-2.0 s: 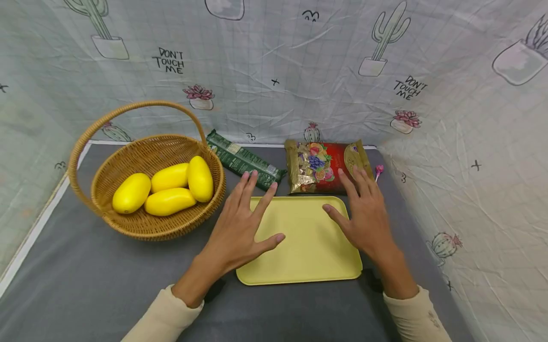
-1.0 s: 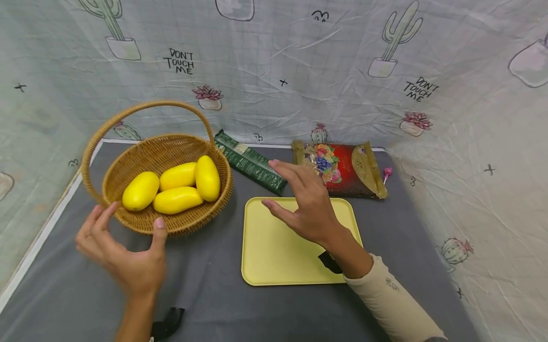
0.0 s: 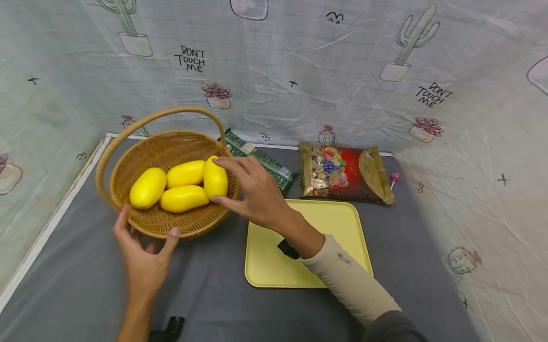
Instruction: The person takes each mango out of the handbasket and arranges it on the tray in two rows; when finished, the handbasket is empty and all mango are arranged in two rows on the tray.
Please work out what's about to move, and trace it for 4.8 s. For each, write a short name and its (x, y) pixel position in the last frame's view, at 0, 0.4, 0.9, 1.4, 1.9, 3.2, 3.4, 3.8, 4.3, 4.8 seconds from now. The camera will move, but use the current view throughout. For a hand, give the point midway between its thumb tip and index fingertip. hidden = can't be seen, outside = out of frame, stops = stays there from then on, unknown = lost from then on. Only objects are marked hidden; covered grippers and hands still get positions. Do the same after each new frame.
yellow mango: (215, 178) (216, 183) (215, 186) (216, 190) (217, 194) (232, 182) (245, 180) (269, 188) (271, 206) (269, 210)
right hand: (211, 180) (207, 181) (203, 187) (207, 192) (210, 199) (226, 182) (239, 181) (262, 187) (265, 207) (263, 211)

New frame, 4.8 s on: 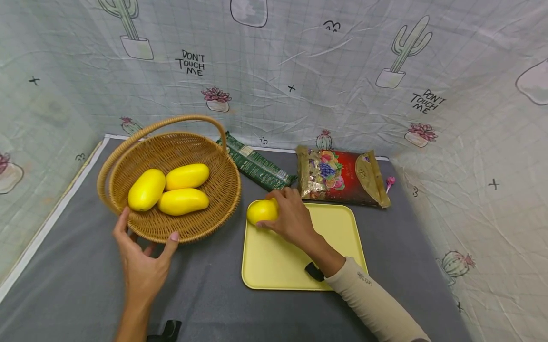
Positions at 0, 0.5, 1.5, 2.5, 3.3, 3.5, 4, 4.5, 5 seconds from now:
yellow mango: (146, 190) (146, 190) (146, 190) (146, 190) (145, 200) (145, 203) (148, 207) (154, 208) (163, 202)
right hand: (260, 212) (261, 210) (191, 197) (139, 198) (137, 202) (138, 204) (141, 211) (147, 211) (157, 206)

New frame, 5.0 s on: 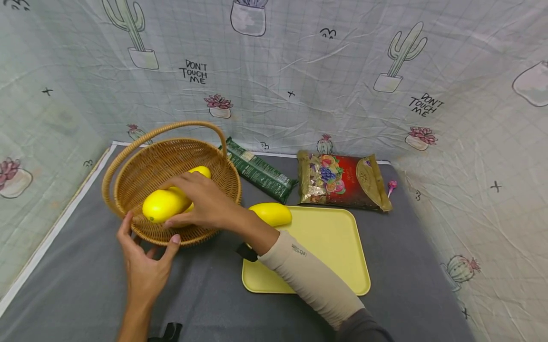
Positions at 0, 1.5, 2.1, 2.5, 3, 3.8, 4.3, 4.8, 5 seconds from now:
yellow mango: (165, 204) (272, 197) (310, 201) (323, 209) (322, 213) (321, 220) (322, 215) stops
right hand: (159, 207) (266, 201) (303, 204) (316, 211) (316, 214) (321, 217) (319, 211) (272, 196) (248, 196)

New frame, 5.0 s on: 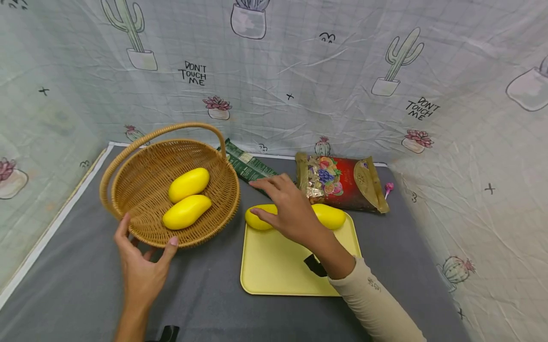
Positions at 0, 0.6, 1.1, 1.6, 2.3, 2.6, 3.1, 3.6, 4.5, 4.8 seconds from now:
yellow mango: (187, 212) (187, 212) (183, 213) (180, 214) (184, 218) (181, 219) (188, 198) (219, 199) (269, 238) (272, 244)
right hand: (248, 199) (196, 207) (176, 212) (172, 216) (179, 221) (175, 220) (183, 201) (216, 201) (264, 240) (266, 247)

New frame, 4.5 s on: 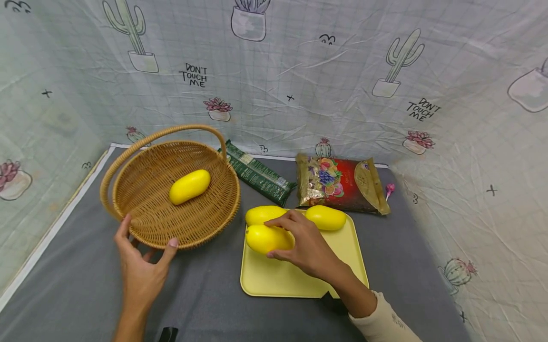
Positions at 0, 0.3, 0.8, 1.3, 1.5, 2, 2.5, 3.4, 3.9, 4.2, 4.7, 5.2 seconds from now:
yellow mango: (269, 239) (272, 245) (266, 250) stops
yellow mango: (190, 186) (190, 186) (190, 186) (190, 186) (190, 186) (190, 186) (190, 186) (184, 189) (184, 191) (183, 204) (176, 216) (173, 211)
right hand: (264, 241) (266, 248) (260, 251) (256, 248) (250, 236) (219, 209) (195, 201) (175, 188) (180, 192) (180, 203) (173, 215) (171, 210)

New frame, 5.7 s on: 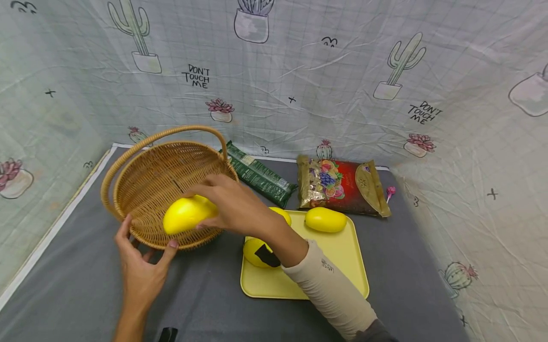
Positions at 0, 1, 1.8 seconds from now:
yellow mango: (189, 215) (258, 226) (314, 241)
right hand: (187, 214) (255, 229) (311, 243)

